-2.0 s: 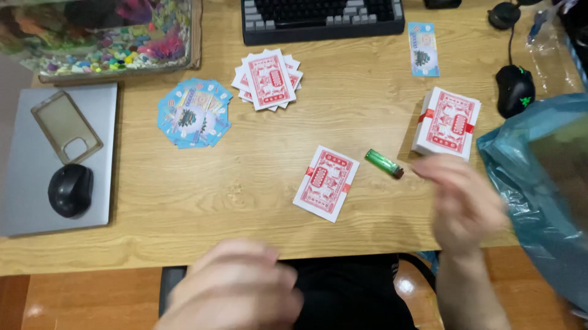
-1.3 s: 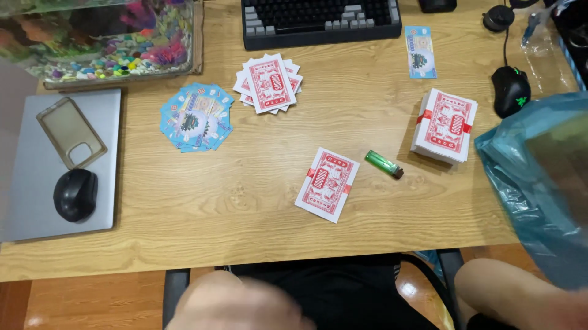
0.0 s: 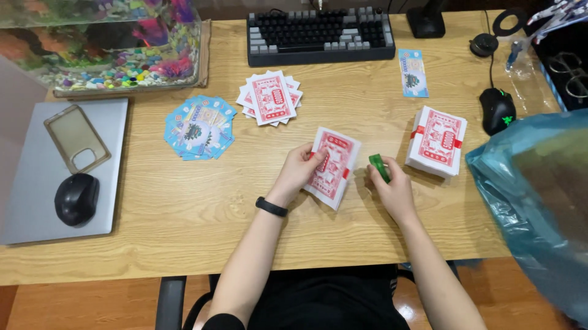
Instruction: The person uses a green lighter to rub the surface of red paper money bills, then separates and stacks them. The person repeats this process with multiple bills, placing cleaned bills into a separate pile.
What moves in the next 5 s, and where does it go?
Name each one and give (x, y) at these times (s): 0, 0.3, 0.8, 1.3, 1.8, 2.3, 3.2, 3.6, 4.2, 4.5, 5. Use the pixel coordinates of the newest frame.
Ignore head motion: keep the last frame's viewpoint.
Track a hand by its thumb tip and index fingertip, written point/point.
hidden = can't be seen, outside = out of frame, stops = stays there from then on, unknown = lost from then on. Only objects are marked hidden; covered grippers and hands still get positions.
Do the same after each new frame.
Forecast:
green lighter: (379, 169) (338, 175) (328, 193) (344, 185) (340, 172) (305, 208) (298, 194) (310, 194) (302, 201) (312, 195) (298, 207)
stack of red paper bills: (332, 168) (332, 172) (322, 183) (307, 190) (311, 193) (310, 195) (309, 192) (311, 205) (306, 200) (317, 210) (315, 213)
left hand: (326, 150)/(328, 149) (331, 154)/(334, 149) (315, 170)/(336, 159) (289, 170)/(323, 157) (286, 172)/(323, 162) (274, 166)/(313, 157) (278, 171)/(310, 147) (281, 178)/(317, 157) (274, 183)/(294, 155) (292, 178)/(322, 157) (293, 185)/(313, 163)
right hand: (370, 168)/(371, 161) (338, 175)/(341, 163) (325, 200)/(320, 184) (353, 181)/(333, 175) (353, 183)/(342, 162) (320, 204)/(309, 199) (311, 205)/(307, 189) (320, 209)/(315, 186) (308, 214)/(312, 204) (328, 199)/(320, 187) (315, 212)/(311, 205)

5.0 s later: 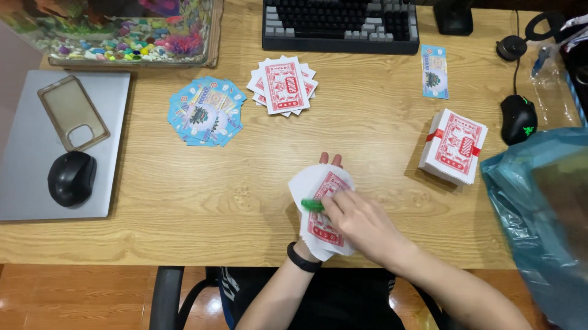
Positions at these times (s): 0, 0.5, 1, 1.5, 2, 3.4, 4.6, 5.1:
green lighter: (314, 205) (346, 202) (319, 208) (351, 235) (325, 208) (328, 201) (423, 195) (429, 200)
stack of red paper bills: (324, 209) (330, 211) (326, 215) (331, 222) (326, 216) (331, 201) (329, 192) (356, 233)
left hand: (304, 179)/(326, 158) (300, 177)/(341, 158) (311, 192)/(332, 164) (331, 185)/(344, 162) (310, 186)/(319, 155) (309, 173)/(335, 174) (309, 193)/(307, 191) (338, 226)/(351, 211)
right hand: (329, 210)/(326, 203) (366, 198)/(354, 192) (320, 221)/(333, 216) (363, 237)/(348, 228) (321, 219)/(327, 200) (323, 212)/(328, 196) (418, 198)/(429, 194) (367, 256)/(362, 210)

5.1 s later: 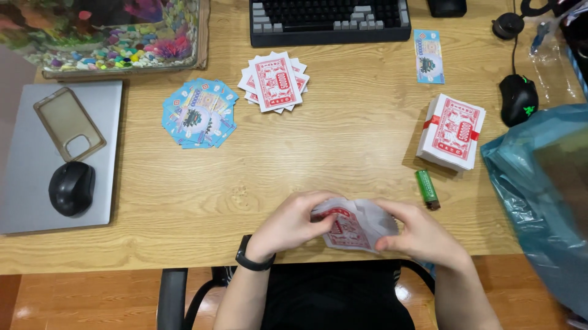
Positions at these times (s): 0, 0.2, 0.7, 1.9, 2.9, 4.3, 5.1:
stack of red paper bills: (354, 225) (347, 224) (351, 186) (345, 205) (336, 210) (330, 209) (330, 209)
thin bunch of red paper bills: hidden hidden hidden hidden (322, 196) (333, 134) (306, 72)
left hand: (334, 220)/(347, 204) (331, 216)/(343, 194) (322, 192)/(317, 171) (337, 202)/(333, 203) (327, 201)/(319, 182) (317, 129)/(321, 114) (298, 123)/(296, 118)
right hand: (366, 249)/(360, 202) (348, 236)/(347, 195) (357, 178)/(370, 159) (344, 179)/(345, 164) (340, 188)/(337, 184) (342, 130)/(336, 118) (331, 80)/(332, 84)

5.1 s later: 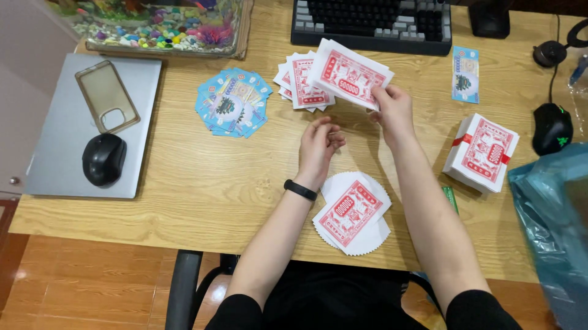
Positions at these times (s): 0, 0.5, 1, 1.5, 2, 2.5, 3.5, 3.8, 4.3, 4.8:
stack of red paper bills: (352, 214) (352, 214) (352, 214) (352, 214) (352, 214) (352, 214) (348, 194) stops
thin bunch of red paper bills: (351, 76) (314, 84) (345, 120) (328, 74) (307, 69) (307, 75) stops
left hand: (330, 125)/(329, 119) (273, 111)/(256, 93) (316, 125)/(320, 112) (284, 116)/(286, 108) (291, 118)/(293, 110) (338, 148)/(344, 141) (356, 218)/(363, 209) stops
right hand: (371, 87)/(370, 90) (337, 77)/(336, 76) (368, 122)/(364, 106) (359, 80)/(357, 80) (336, 74)/(334, 74) (373, 104)/(370, 107) (367, 177)/(364, 159) (365, 177)/(362, 158) (360, 176)/(356, 158) (362, 176)/(360, 168)

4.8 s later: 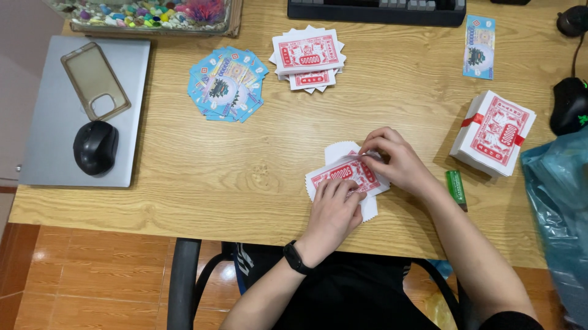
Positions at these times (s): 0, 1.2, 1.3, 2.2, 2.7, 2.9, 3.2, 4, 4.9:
thin bunch of red paper bills: hidden (339, 157) (327, 161) (288, 110) (307, 52) (308, 55) (309, 56) (323, 26) (304, 58)
left hand: (355, 205)/(362, 195) (315, 160)/(315, 151) (301, 165)/(309, 159) (263, 162)/(257, 148) (298, 178)/(286, 156) stops
right hand: (364, 161)/(361, 152) (359, 164)/(361, 135) (341, 164)/(336, 146) (314, 132)/(312, 137) (319, 69)/(322, 72) (321, 70)/(324, 72) (322, 68)/(324, 72) (343, 52)/(338, 52) (342, 50)/(340, 63)

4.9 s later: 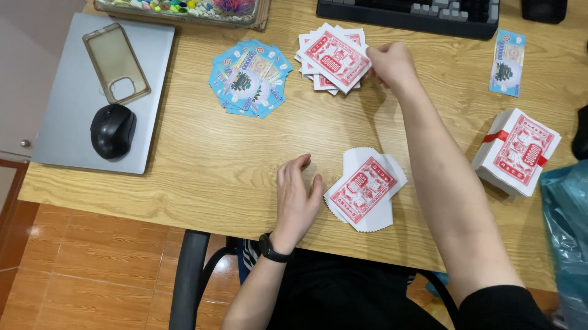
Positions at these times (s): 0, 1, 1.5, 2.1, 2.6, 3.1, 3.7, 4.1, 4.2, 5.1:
stack of red paper bills: (364, 190) (376, 191) (377, 191) (368, 190) (368, 186) (388, 189) (391, 197) (391, 201) stops
thin bunch of red paper bills: (335, 58) (347, 62) stops
left hand: (317, 178)/(309, 157) (373, 219)/(371, 209) (370, 219)/(368, 207) (369, 223)/(367, 205) (367, 219)/(367, 202) (347, 179)/(337, 160) (360, 168)/(363, 163) (358, 170)/(364, 167) stops
right hand: (371, 52)/(368, 66) (400, 162)/(395, 155) (394, 185)/(408, 159) (367, 201)/(378, 211) (365, 196)/(365, 197) (386, 189)/(387, 185) (385, 196)/(385, 185) (385, 200)/(383, 189) stops

